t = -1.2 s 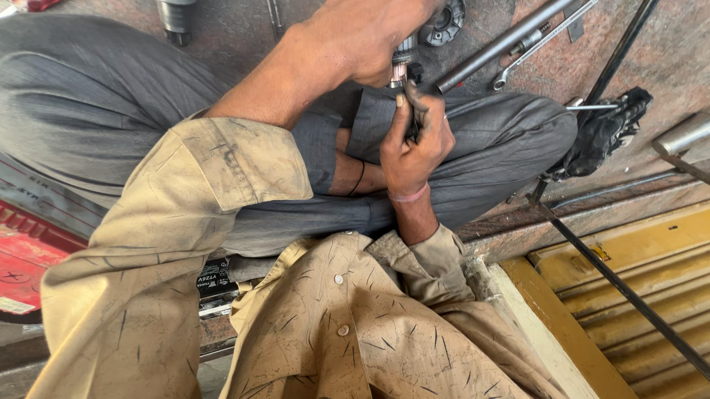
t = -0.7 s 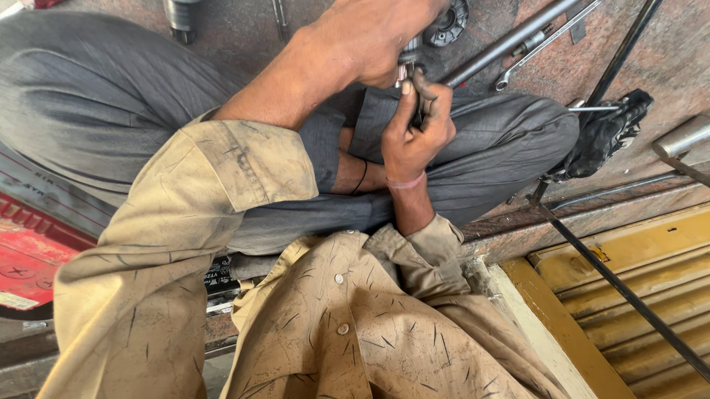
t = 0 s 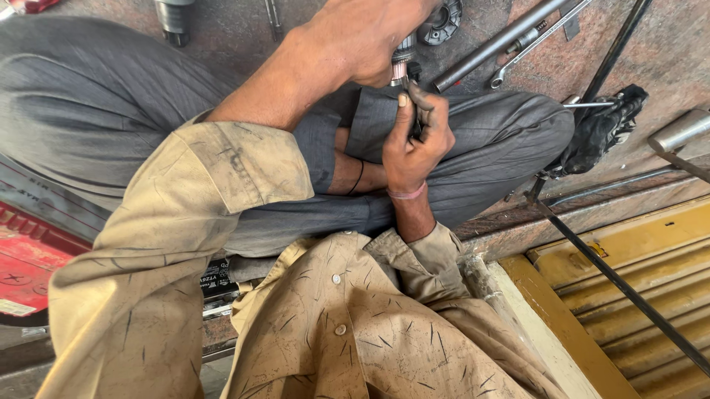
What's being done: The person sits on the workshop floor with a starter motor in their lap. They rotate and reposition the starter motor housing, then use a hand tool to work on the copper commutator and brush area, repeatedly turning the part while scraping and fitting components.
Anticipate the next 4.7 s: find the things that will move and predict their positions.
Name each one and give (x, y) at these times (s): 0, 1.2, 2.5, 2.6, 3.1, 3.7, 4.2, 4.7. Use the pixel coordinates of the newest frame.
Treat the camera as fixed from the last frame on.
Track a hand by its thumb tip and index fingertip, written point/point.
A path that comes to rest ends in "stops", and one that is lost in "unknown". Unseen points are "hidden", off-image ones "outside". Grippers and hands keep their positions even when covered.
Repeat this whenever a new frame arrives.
starter motor armature with copper commutator: (404, 49) (403, 51) (401, 47) (401, 46) (404, 43) (390, 41) stops
small black-handled scraper blade: (413, 105) (418, 99) (410, 93) (409, 92) (415, 102) (425, 98) (407, 95) (411, 96)
left hand: (392, 68)/(427, 5) (392, 66)/(420, 15) (389, 62)/(417, 12) (390, 63)/(419, 11) (394, 67)/(428, 4) (365, 53)/(412, 9) (358, 58)/(416, 4) (369, 62)/(425, 5)
right hand: (408, 96)/(412, 92) (415, 91)/(419, 91) (405, 78)/(411, 76) (404, 76)/(410, 74) (407, 89)/(412, 89) (423, 94)/(425, 85) (403, 92)/(407, 80) (406, 87)/(411, 87)

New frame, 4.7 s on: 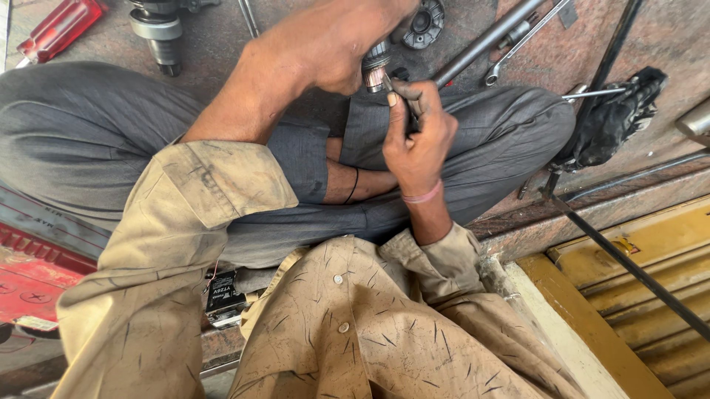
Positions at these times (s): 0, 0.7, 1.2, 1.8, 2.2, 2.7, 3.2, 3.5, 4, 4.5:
small black-handled scraper blade: (402, 102) (396, 101) (392, 96) (393, 99) (391, 100) (390, 91) (399, 91) (392, 91) (392, 96) (398, 94)
left hand: (358, 72)/(407, 12) (361, 71)/(401, 13) (353, 71)/(403, 6) (359, 62)/outside (358, 65)/(403, 2) (356, 68)/outside (356, 68)/outside (358, 59)/outside (359, 61)/outside (354, 59)/(390, 6)
right hand: (396, 94)/(400, 93) (386, 87)/(393, 86) (385, 85)/(390, 82) (385, 86)/(390, 81) (381, 89)/(387, 87) (383, 83)/(390, 82) (387, 72)/(393, 74) (382, 64)/(386, 64) (383, 82)/(388, 79) (385, 84)/(391, 83)

